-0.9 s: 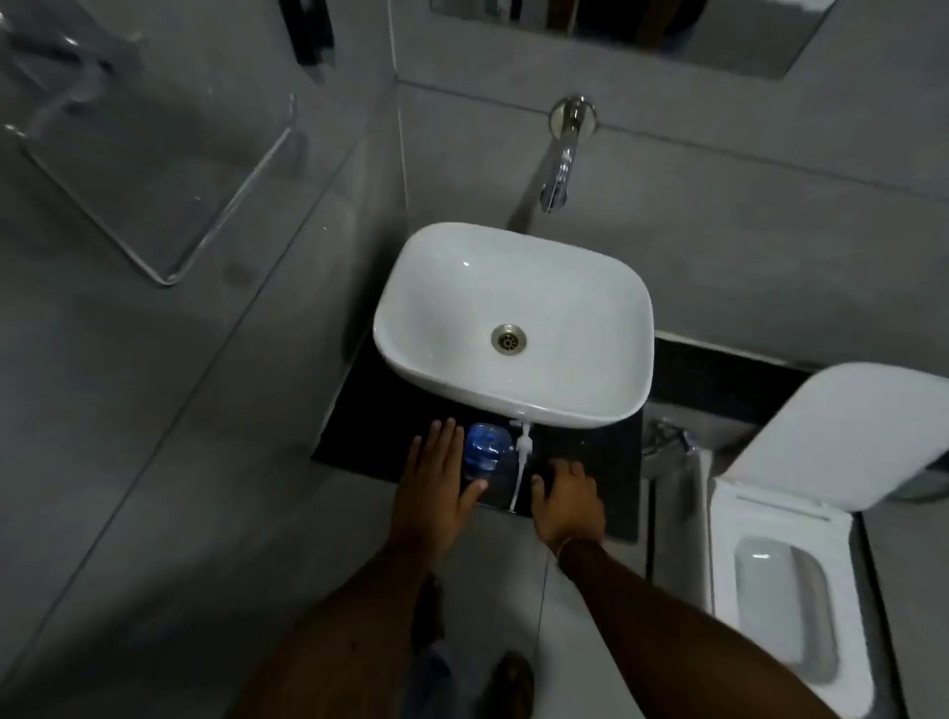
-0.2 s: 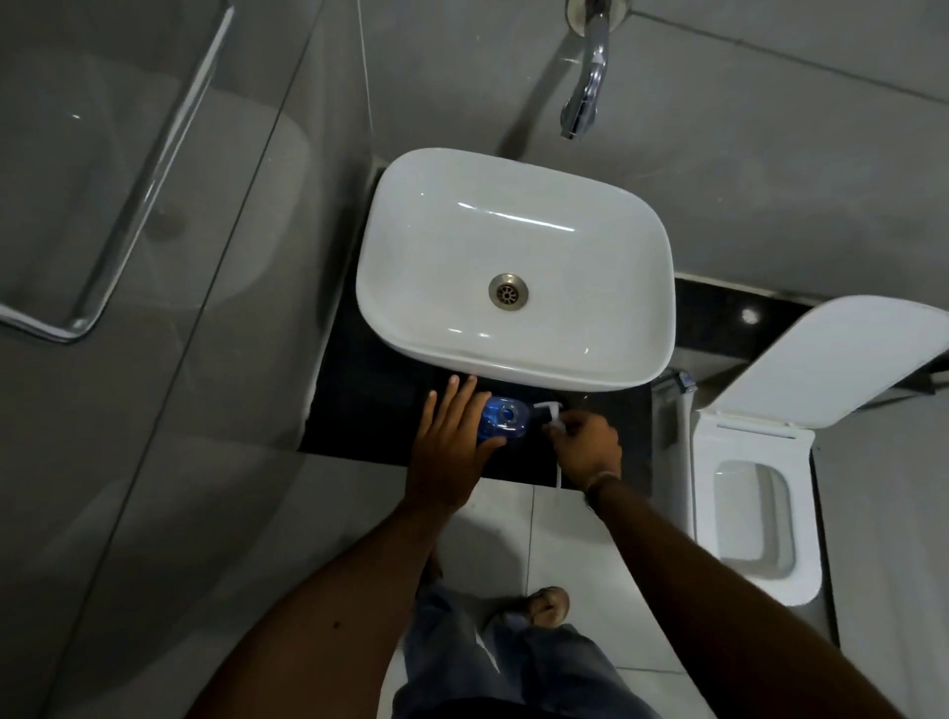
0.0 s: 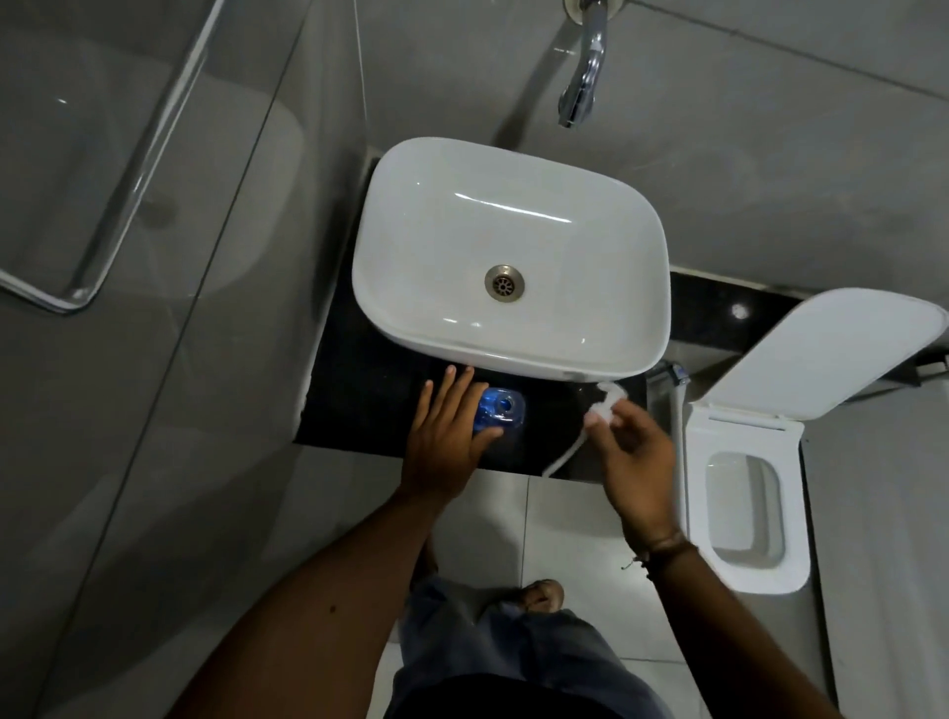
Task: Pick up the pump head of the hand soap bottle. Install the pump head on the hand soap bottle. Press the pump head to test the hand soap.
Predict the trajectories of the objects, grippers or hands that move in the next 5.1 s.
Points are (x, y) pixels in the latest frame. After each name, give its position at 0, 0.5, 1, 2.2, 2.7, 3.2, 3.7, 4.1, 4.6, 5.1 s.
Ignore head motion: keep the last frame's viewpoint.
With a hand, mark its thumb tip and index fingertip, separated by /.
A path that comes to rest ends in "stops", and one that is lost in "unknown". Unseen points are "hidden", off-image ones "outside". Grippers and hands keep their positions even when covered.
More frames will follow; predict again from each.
white pump head with tube: (603, 406) (559, 380) (510, 401) (511, 405) (511, 405) (512, 406) (510, 404) (510, 405) (481, 397) (379, 373)
blue hand soap bottle: (498, 409) (499, 410) (494, 408) (495, 409) (495, 410) (496, 410) (494, 409) (499, 410) (473, 404) (379, 385)
left hand: (498, 424)/(478, 384) (495, 425)/(475, 383) (495, 420)/(475, 382) (493, 422)/(473, 384) (489, 422)/(474, 383) (492, 426)/(471, 384) (492, 424)/(473, 384) (493, 425)/(475, 386) (469, 418)/(451, 380) (377, 398)/(352, 363)
right hand: (590, 420)/(596, 413) (546, 393)/(556, 364) (501, 413)/(505, 394) (497, 412)/(503, 389) (489, 431)/(508, 380) (520, 419)/(507, 377) (509, 422)/(504, 382) (526, 446)/(534, 389) (483, 426)/(489, 386) (397, 407)/(392, 364)

